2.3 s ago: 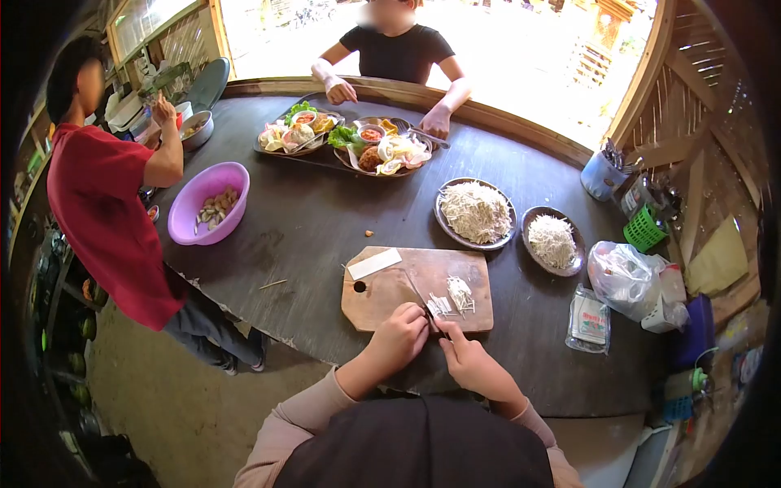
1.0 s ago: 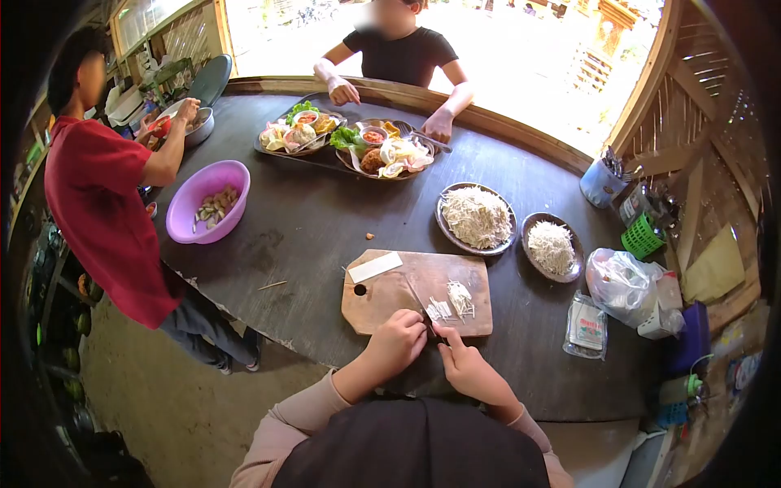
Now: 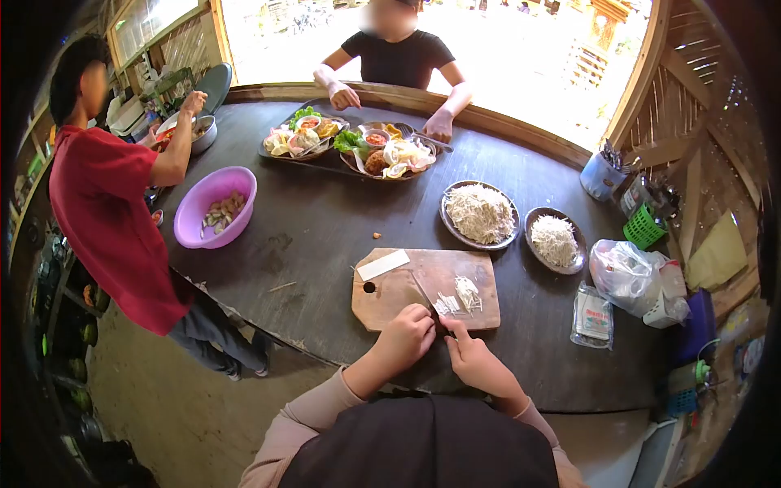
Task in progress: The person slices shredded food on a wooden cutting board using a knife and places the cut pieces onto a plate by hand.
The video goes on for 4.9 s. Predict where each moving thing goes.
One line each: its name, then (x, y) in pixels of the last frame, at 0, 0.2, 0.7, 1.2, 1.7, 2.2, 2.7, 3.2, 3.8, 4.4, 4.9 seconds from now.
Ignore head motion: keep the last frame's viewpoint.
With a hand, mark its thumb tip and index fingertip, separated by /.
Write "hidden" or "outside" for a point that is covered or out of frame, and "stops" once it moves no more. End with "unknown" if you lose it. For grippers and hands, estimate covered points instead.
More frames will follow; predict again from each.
green-handled kitchen knife: (441, 318) (442, 321) (438, 318) (442, 321) (441, 320) (441, 319) (445, 327) (457, 322) (484, 311) (481, 311) (478, 316)
small batch of sliced white strips: (448, 305) (448, 305) (448, 305) (448, 305) (448, 305) (448, 305) (448, 305) (458, 298) (469, 298) stops
left hand: (433, 328)/(430, 323) (433, 328)/(430, 324) (433, 328)/(429, 325) (432, 328)/(428, 324) (432, 328)/(428, 325) (432, 328)/(431, 321) (421, 327)/(426, 316) (423, 329)/(428, 315) (454, 324)/(451, 299) (475, 332)/(478, 300) (432, 303)/(431, 276)
right hand: (449, 337)/(444, 316) (451, 342)/(446, 321) (445, 336)/(442, 316) (451, 337)/(445, 319) (450, 333)/(445, 317) (448, 330)/(443, 313) (456, 342)/(446, 323) (465, 333)/(457, 313) (487, 316)/(482, 297) (487, 324)/(485, 309) (483, 327)/(482, 313)

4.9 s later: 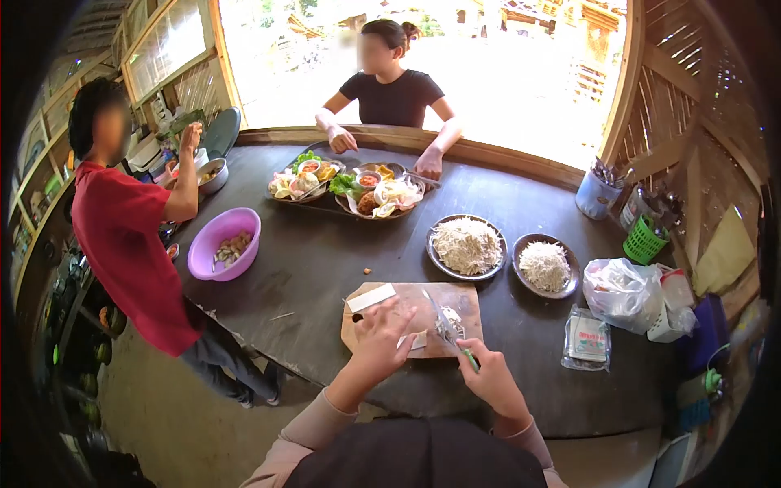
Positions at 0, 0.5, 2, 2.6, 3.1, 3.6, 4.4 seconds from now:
green-handled kitchen knife: (455, 343) (444, 349) (441, 343) (438, 344) (438, 345) (438, 345) (432, 341)
left hand: (411, 331)/(409, 307) (420, 345)/(426, 333) stops
right hand: (460, 354)/(460, 340) (451, 364)/(443, 341) (445, 355)/(439, 340) (446, 357)/(441, 341) (443, 357)/(438, 344) stops

